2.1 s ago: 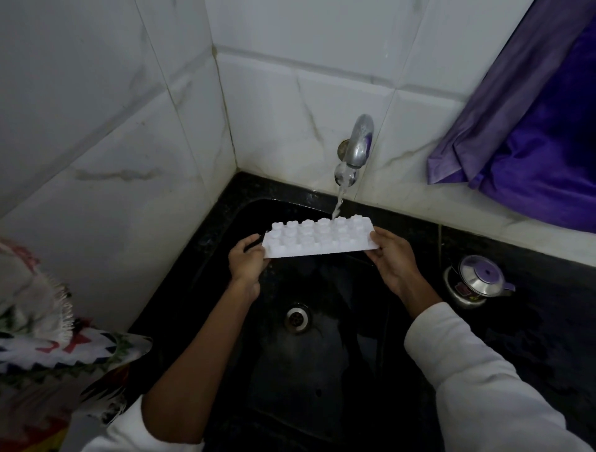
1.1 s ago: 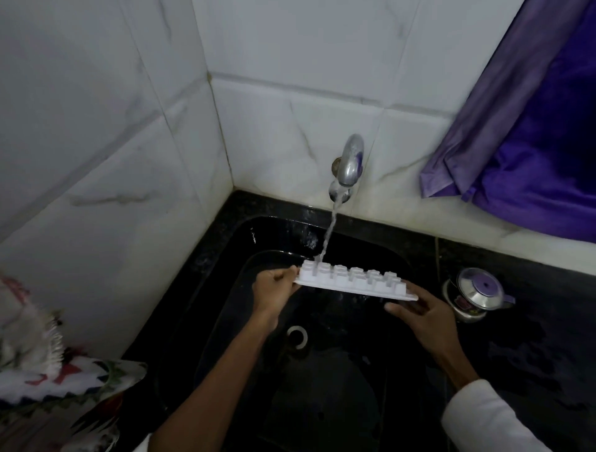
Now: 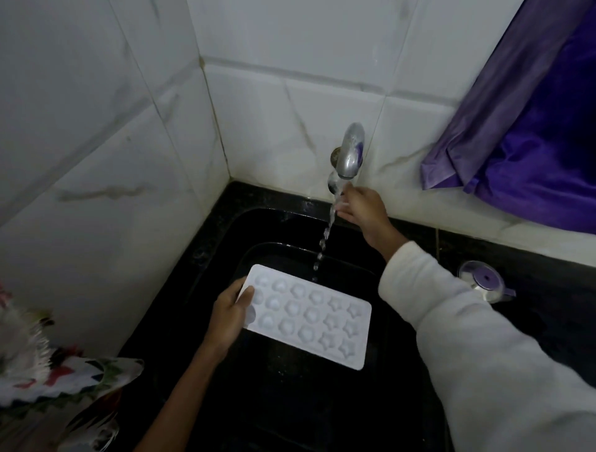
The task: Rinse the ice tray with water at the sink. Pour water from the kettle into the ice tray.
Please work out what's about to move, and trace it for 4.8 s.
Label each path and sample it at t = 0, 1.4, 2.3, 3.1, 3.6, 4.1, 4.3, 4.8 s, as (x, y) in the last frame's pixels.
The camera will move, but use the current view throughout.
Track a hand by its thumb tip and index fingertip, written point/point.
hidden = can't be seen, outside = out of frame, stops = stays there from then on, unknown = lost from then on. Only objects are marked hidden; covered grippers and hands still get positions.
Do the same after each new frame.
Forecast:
white ice tray: (304, 315) (347, 317) (390, 318) (512, 405) (506, 410) stops
left hand: (251, 288)/(261, 282) (280, 297)/(291, 301) (314, 311)/(313, 298) (430, 375)/(437, 363) (426, 385)/(431, 370) (425, 343)/(423, 332) (459, 310)/(453, 295) (470, 290)/(448, 267)
right hand: (341, 183)/(336, 195) (410, 327)/(406, 319) (463, 337)/(467, 329) (591, 429)/(583, 412) (584, 435)/(575, 416) outside/(592, 371) (562, 320)/(554, 310) (505, 289)/(498, 295)

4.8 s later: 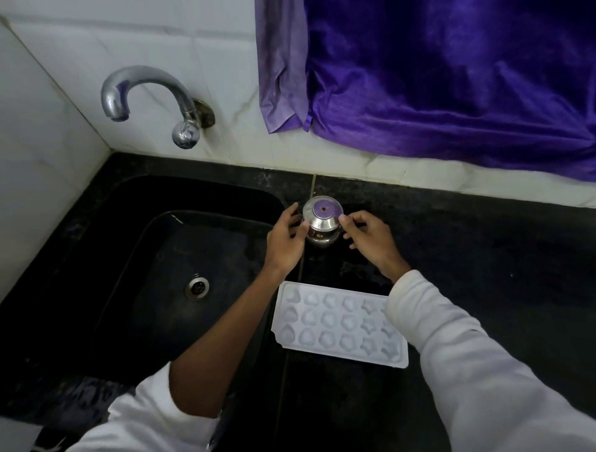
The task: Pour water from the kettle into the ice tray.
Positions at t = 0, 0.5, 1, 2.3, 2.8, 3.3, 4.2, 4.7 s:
small steel kettle: (322, 220) (323, 223) (335, 248) (336, 295) (336, 293) (352, 291) (361, 300) (360, 298)
left hand: (308, 222)/(296, 205) (300, 222)/(301, 209) (292, 246)/(302, 236) (268, 300)/(278, 290) (269, 297)/(274, 288) (273, 292)/(276, 282) (275, 297)/(272, 280) (276, 298)/(273, 281)
right hand: (341, 217)/(344, 225) (342, 212)/(344, 233) (360, 231)/(356, 253) (354, 279)/(361, 310) (353, 276)/(358, 304) (374, 276)/(377, 305) (381, 283)/(383, 313) (381, 281)/(383, 309)

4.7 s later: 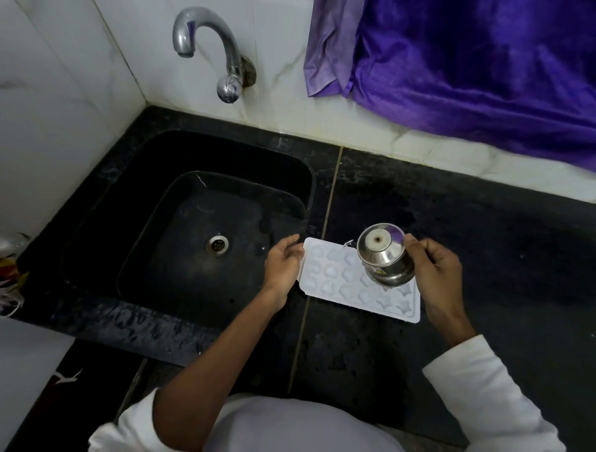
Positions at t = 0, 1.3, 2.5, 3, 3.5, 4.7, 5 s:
small steel kettle: (385, 253) (402, 261) (422, 266) (423, 267) (424, 267) (446, 275) (445, 275)
left hand: (300, 252)/(297, 238) (299, 255)/(305, 247) stops
right hand: (409, 235)/(407, 262) (425, 245)/(425, 272) (450, 251)/(447, 278) (447, 251)/(448, 279) (449, 252)/(448, 277) (474, 261)/(471, 287) (472, 260)/(470, 286)

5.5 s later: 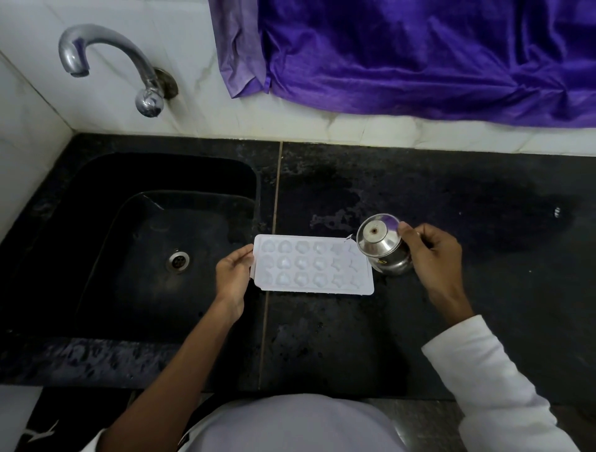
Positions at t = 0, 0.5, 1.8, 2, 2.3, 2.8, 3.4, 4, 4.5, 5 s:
small steel kettle: (384, 243) (388, 240) (402, 242) (402, 242) (407, 246) (407, 260) (408, 263) (407, 262) (392, 259) (390, 256)
left hand: (252, 257)/(257, 249) (250, 257)/(255, 249) (249, 259)/(254, 251) (248, 260)/(254, 251) (248, 260)/(254, 252) (248, 261)/(253, 253) (246, 263)/(250, 255) stops
right hand: (403, 224)/(407, 249) (410, 221)/(409, 245) (423, 224)/(425, 247) (425, 223)/(425, 246) (431, 229)/(430, 252) (427, 242)/(431, 267) (428, 245)/(431, 269) (428, 244)/(430, 269) (411, 241)/(418, 267) (407, 238)/(414, 263)

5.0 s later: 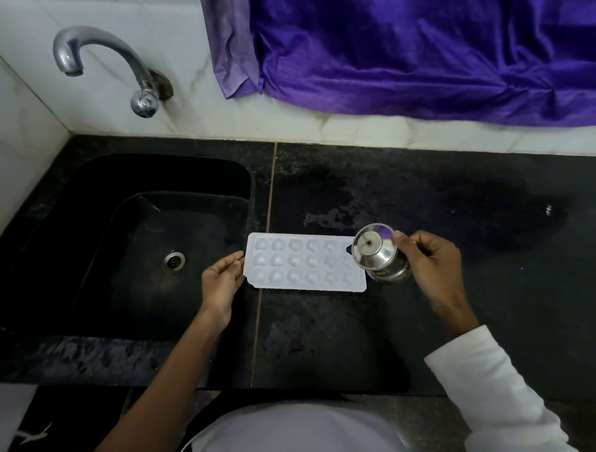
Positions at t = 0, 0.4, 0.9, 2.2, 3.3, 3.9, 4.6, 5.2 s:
small steel kettle: (380, 252) (378, 252) (378, 249) (356, 243) (340, 241) (337, 238) (339, 236) (318, 237)
right hand: (397, 233)/(404, 258) (395, 234)/(401, 258) (397, 230)/(401, 255) (370, 219)/(379, 245) (353, 218)/(364, 243) (348, 214)/(359, 238) (353, 212)/(362, 237) (326, 215)/(343, 237)

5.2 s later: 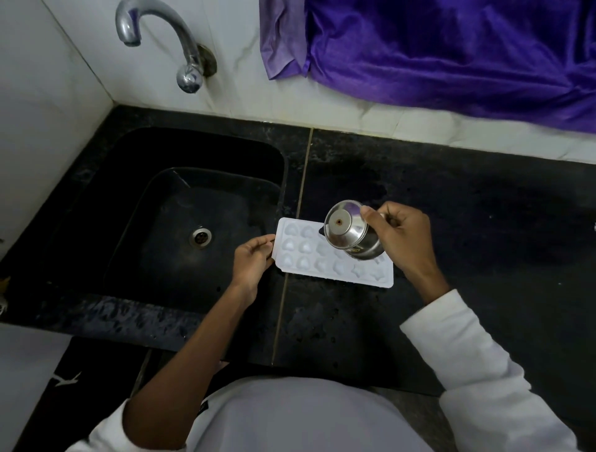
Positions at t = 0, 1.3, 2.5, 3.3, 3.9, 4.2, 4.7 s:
small steel kettle: (354, 229) (347, 227) (329, 226) (329, 225) (325, 242) stops
right hand: (364, 208)/(380, 232) (357, 204)/(369, 228) (338, 202)/(350, 225) (340, 203)/(350, 225) (335, 221)/(350, 244) stops

